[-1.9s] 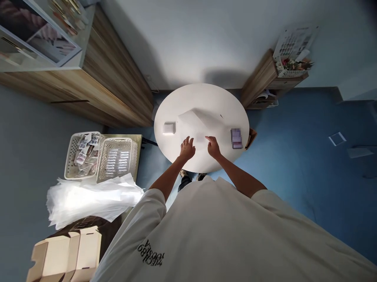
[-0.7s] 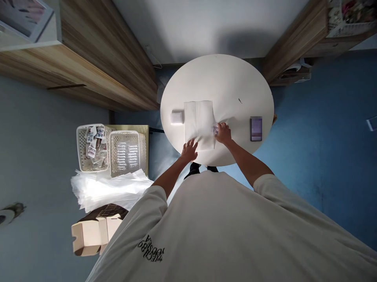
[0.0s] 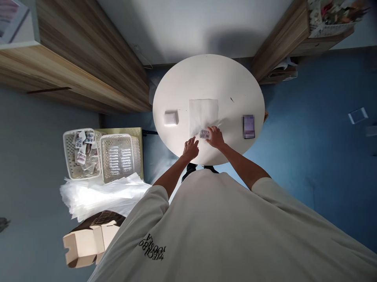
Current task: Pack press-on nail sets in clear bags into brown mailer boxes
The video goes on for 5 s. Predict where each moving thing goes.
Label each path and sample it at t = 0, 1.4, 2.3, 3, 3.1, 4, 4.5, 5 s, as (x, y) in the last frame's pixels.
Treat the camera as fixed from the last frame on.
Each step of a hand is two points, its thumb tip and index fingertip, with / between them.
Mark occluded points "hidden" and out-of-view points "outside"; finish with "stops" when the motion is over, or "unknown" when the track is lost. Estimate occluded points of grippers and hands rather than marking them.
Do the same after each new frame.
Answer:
left hand: (197, 148)/(199, 142) (198, 138)/(199, 128) (197, 133)/(197, 132) (197, 140)/(201, 133) (197, 140)/(202, 133) (200, 147)/(201, 139) (198, 137)/(200, 130) (196, 143)/(201, 133)
right hand: (207, 139)/(208, 129) (211, 147)/(208, 148) (210, 143)/(206, 140) (208, 143)/(202, 135) (208, 143)/(202, 135) (208, 144)/(203, 143) (206, 135)/(202, 133) (204, 129)/(202, 126)

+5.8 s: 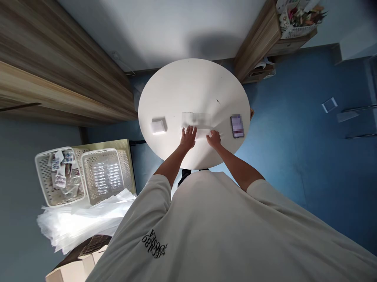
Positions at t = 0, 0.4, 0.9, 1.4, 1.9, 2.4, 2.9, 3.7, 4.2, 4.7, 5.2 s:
white foam wrapping sheet: (197, 125) (193, 131) (192, 131) (190, 130) (186, 131) (186, 133) (187, 131) (193, 130) stops
left hand: (194, 141)/(196, 128) (193, 147)/(194, 135) (195, 147)/(199, 138) (190, 147)/(194, 141) (182, 149)/(183, 141) (183, 146)/(179, 144) (185, 145)/(184, 145) (190, 146)/(193, 143) (191, 154)/(194, 144) (190, 157)/(195, 147) (189, 150)/(192, 139)
right hand: (208, 135)/(210, 132) (204, 138)/(208, 137) (205, 141)/(206, 141) (201, 143)/(201, 140) (193, 143)/(192, 143) (192, 142)/(192, 142) (193, 142)/(193, 142) (199, 145)/(195, 141) (197, 145)/(190, 141) (200, 148)/(193, 139) (200, 147)/(193, 139)

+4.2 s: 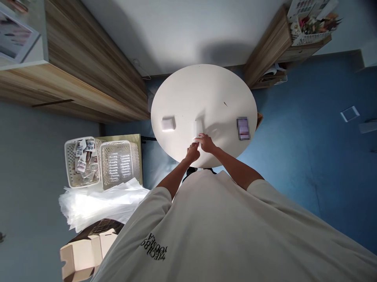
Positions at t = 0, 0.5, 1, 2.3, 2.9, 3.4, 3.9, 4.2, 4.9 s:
white foam wrapping sheet: (199, 129) (198, 129) (199, 130) (199, 136) (196, 134) (182, 123) stops
left hand: (196, 152)/(200, 143) (196, 155)/(201, 146) (195, 148)/(199, 138) (196, 150)/(196, 140) (184, 147)/(185, 139) (170, 139)/(173, 127) (171, 140)/(173, 129) (170, 142)/(173, 131) (181, 166)/(177, 156)
right hand: (202, 144)/(196, 140) (206, 147)/(199, 138) (205, 146)/(199, 138) (199, 141)/(203, 139) (197, 139)/(201, 137) (184, 128)/(187, 127) (182, 128)/(185, 125) (186, 129)/(188, 126) (190, 151)/(187, 149)

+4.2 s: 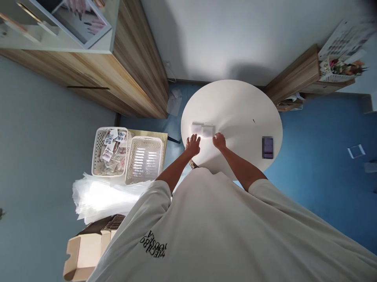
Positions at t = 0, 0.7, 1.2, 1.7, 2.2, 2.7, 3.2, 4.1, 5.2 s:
brown cardboard mailer box: (87, 252) (87, 252) (87, 252) (87, 252) (103, 246) (100, 250) (94, 257) (154, 182) (239, 145)
left hand: (198, 148)/(201, 137) (207, 173)/(204, 163) (191, 193)/(188, 183) (142, 245)/(141, 237) (133, 257)/(127, 252) (127, 266)/(128, 254) (117, 280)/(108, 266) (165, 216)/(161, 201) (226, 161)/(231, 152)
right hand: (214, 137)/(215, 135) (217, 160)/(214, 158) (198, 176)/(194, 175) (145, 230)/(139, 232) (131, 244)/(128, 243) (131, 246)/(132, 244) (117, 260)/(112, 256) (180, 201)/(170, 190) (246, 162)/(241, 153)

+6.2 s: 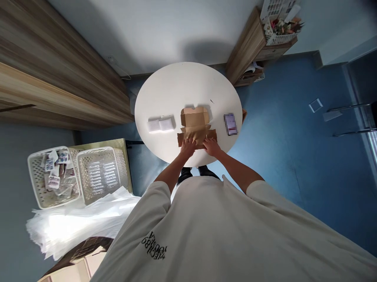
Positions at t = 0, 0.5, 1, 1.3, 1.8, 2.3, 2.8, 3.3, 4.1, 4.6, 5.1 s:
left hand: (194, 150)/(196, 141) (194, 145)/(196, 138) (197, 146)/(196, 138) (196, 146)/(195, 137) (195, 145)/(194, 129) (194, 145)/(195, 130) (180, 144)/(178, 132) (186, 142)/(188, 133) (189, 140)/(187, 140) (189, 140)/(187, 138) (194, 146)/(194, 131)
right hand: (205, 148)/(203, 145) (202, 138)/(201, 138) (200, 121)/(199, 114) (199, 123)/(199, 114) (199, 130)/(199, 122) (200, 143)/(199, 128) (200, 144)/(199, 128) (199, 146)/(199, 128) (200, 146)/(199, 129) (200, 145)/(199, 129) (203, 143)/(202, 129)

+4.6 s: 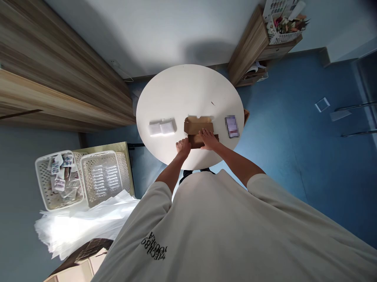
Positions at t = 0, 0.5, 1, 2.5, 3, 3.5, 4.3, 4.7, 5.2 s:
white foam wrapping sheet: (167, 128) (167, 128) (167, 128) (167, 128) (167, 128) (167, 128) (170, 126) (170, 128) (192, 139)
left hand: (190, 144)/(188, 141) (195, 150)/(195, 134) (196, 150)/(195, 135) (193, 151)/(194, 135) (194, 151)/(194, 136) (191, 144)/(192, 135) (173, 129)/(170, 123) (172, 128)/(172, 124) (189, 138)/(187, 135)
right hand: (201, 148)/(200, 132) (204, 146)/(203, 132) (213, 143)/(213, 132) (208, 139)/(209, 140) (204, 141)/(206, 135) (203, 146)/(202, 132) stops

